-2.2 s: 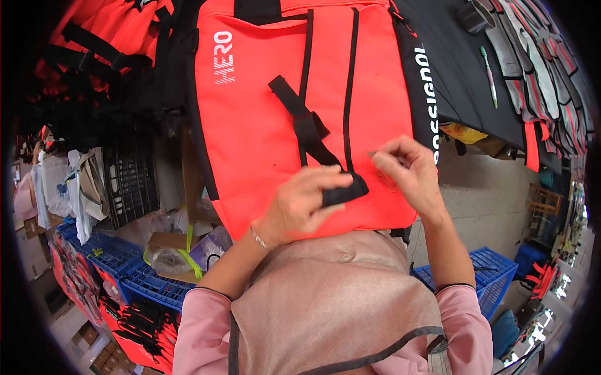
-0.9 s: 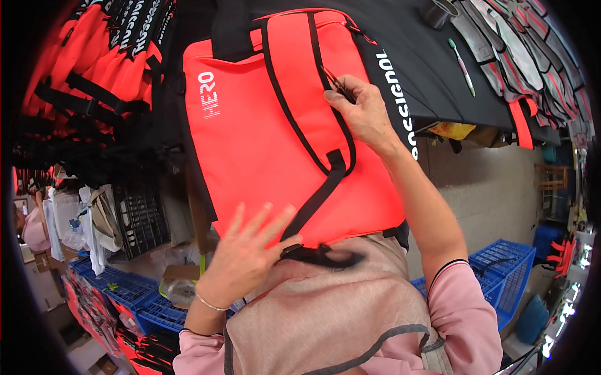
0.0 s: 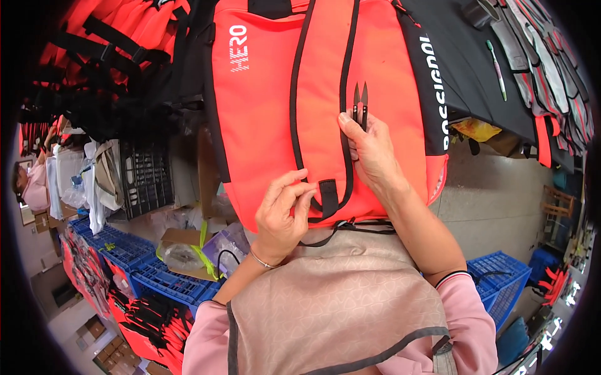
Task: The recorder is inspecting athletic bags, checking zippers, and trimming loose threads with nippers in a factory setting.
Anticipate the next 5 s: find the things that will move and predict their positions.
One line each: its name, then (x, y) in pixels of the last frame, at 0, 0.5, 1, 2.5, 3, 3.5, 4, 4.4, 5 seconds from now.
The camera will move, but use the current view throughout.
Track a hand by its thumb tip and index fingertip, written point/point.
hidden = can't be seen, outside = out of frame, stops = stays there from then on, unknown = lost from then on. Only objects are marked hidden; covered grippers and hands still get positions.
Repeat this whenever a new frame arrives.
red and black backpack: (324, 112) (316, 113) (319, 115) (319, 118) (322, 122) (320, 125) (327, 105) (331, 93) (327, 96)
black thread nippers with orange cord: (361, 106) (361, 145) (334, 181) (332, 183) (340, 181) (387, 152) (382, 161) (377, 111) (400, 178)
left hand: (311, 196)/(309, 183) (307, 189)/(306, 183) (309, 186)/(308, 182) (311, 184)/(310, 180) (305, 191)/(303, 192) (308, 183)/(330, 166) (356, 159)/(352, 152) (334, 101)/(325, 122) (368, 109)/(359, 64)
right hand: (340, 114)/(342, 123) (354, 149)/(364, 143) (337, 188)/(349, 181) (343, 187)/(342, 180) (347, 176)/(359, 171) (368, 154)/(372, 146) (367, 169)/(383, 152) (362, 121)/(358, 119) (387, 211)/(380, 186)

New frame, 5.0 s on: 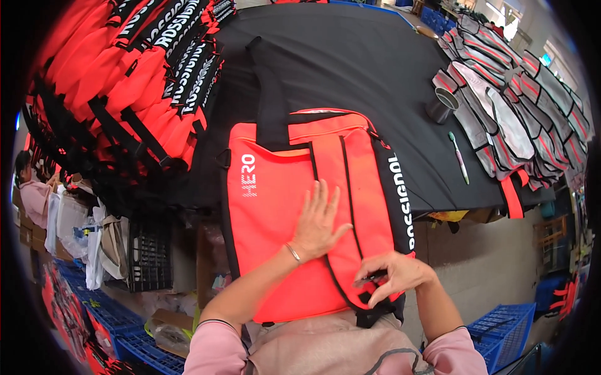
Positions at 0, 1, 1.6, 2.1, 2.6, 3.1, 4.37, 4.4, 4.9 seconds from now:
red and black backpack: (315, 216) (319, 213) (317, 208) (318, 202) (319, 213) (311, 214) (309, 218) stops
black thread nippers with orange cord: (373, 277) (322, 114) (311, 114) (316, 128) (373, 142) (346, 188) (323, 246) (322, 246) (324, 251)
left hand: (347, 224)/(338, 188) (272, 162)/(272, 158) (276, 137)/(268, 141) (253, 106)/(265, 132) (297, 97)/(302, 88) (333, 231)/(327, 212) (306, 255)/(307, 243) (306, 255)/(307, 243) (307, 260)/(310, 251)
right hand: (364, 302)/(358, 284) (314, 123)/(314, 133) (301, 119)/(309, 125) (301, 130)/(303, 132) (347, 134)/(352, 115) (329, 197)/(330, 194) (322, 249)/(332, 244) (322, 249)/(332, 244) (322, 256)/(331, 249)

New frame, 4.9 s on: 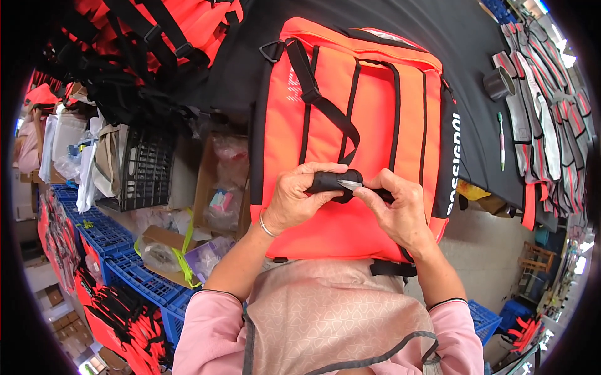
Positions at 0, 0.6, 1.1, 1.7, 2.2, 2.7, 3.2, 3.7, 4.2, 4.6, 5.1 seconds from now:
red and black backpack: (352, 145) (358, 148) (345, 156) (350, 151) (336, 151) (349, 162) (358, 158) (355, 151) stops
black thread nippers with orange cord: (362, 188) (388, 187) (413, 155) (401, 167) (366, 226) (383, 197) (350, 186) (387, 206) (368, 208) stops
left hand: (337, 194)/(345, 183) (354, 211)/(355, 200) (329, 230)/(327, 234) (333, 249)/(321, 233) (305, 215)/(296, 198) (333, 242)/(336, 225) (344, 241)/(343, 228) (338, 222)/(333, 212) stops
right hand: (358, 194)/(370, 188) (386, 185)/(391, 191) (410, 157)/(408, 148) (386, 165)/(385, 165) (352, 230)/(347, 225) (362, 197)/(368, 197) (336, 196)/(332, 200) (375, 214)/(388, 197) (370, 217)/(378, 203) stops

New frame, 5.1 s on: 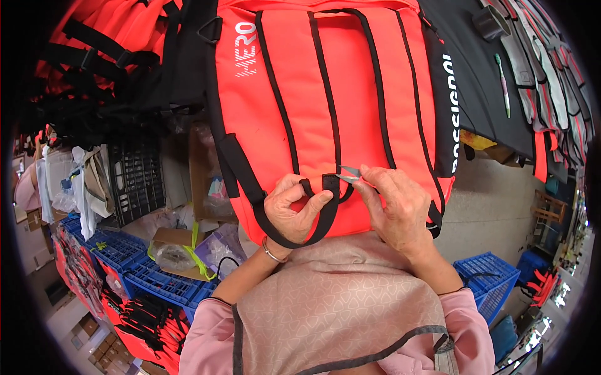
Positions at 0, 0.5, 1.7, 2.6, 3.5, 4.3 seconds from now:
black thread nippers with orange cord: (357, 176) (354, 173) (359, 177) (355, 177) (379, 145) (339, 125)
right hand: (362, 185)/(368, 171) (356, 179)/(351, 172) (358, 180)/(368, 175) (353, 182)/(366, 179) (350, 144)/(355, 134) (318, 131)/(320, 129)

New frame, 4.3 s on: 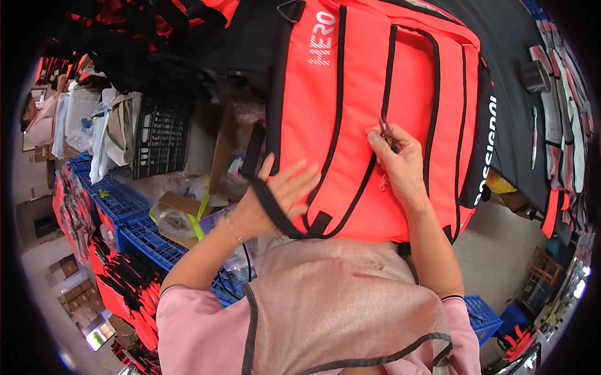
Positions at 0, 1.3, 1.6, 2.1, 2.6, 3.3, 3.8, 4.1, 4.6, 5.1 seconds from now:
red and black backpack: (376, 127) (371, 125) (378, 116) (389, 115) (388, 95) (386, 84) (390, 104) (402, 103) (389, 84) (400, 95)
black thread nippers with orange cord: (389, 136) (385, 130) (382, 124) (470, 79) (442, 13) (447, 13) (433, 11) (469, 51) (454, 10) (465, 43)
left hand: (302, 212)/(315, 178) (86, 220)/(88, 212) (76, 209)/(80, 192) (393, 107)/(410, 74) (345, 40)/(382, 19) (375, 42)/(394, 26) (383, 67)/(396, 44) (355, 38)/(389, 25) (358, 12)/(385, 12) (348, 55)/(381, 41)
right hand: (369, 136)/(369, 134) (366, 131)/(366, 134) (368, 127)/(366, 130) (448, 64)/(456, 64) (444, 19)/(444, 11) (449, 19)/(442, 11) (449, 29)/(439, 8) (484, 67)/(472, 29) (470, 22)/(462, 13) (472, 56)/(462, 43)

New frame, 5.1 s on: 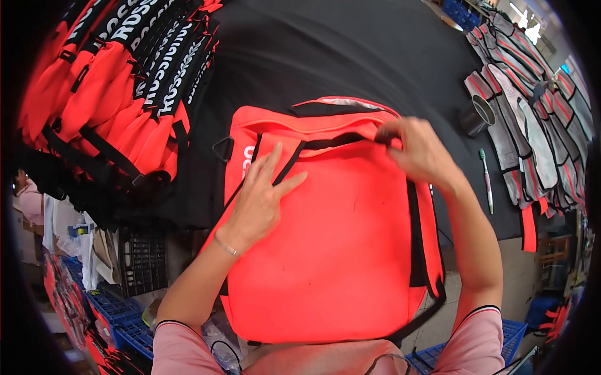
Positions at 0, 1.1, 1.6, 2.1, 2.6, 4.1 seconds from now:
red and black backpack: (324, 225) (324, 241) (308, 251) (309, 260) (306, 277) (329, 222)
black thread nippers with orange cord: (385, 139) (395, 226) (225, 199) (269, 222) (315, 209) (457, 161)
left hand: (273, 195)/(300, 173) (315, 217)/(315, 190) (253, 292)/(261, 272) (279, 305)/(258, 282) (289, 334)/(275, 295) (215, 275)/(201, 256)
right hand: (394, 151)/(382, 138) (381, 213)/(378, 217) (227, 195)/(260, 194) (270, 205)/(294, 219) (326, 175)/(314, 183) (483, 188)/(490, 184)

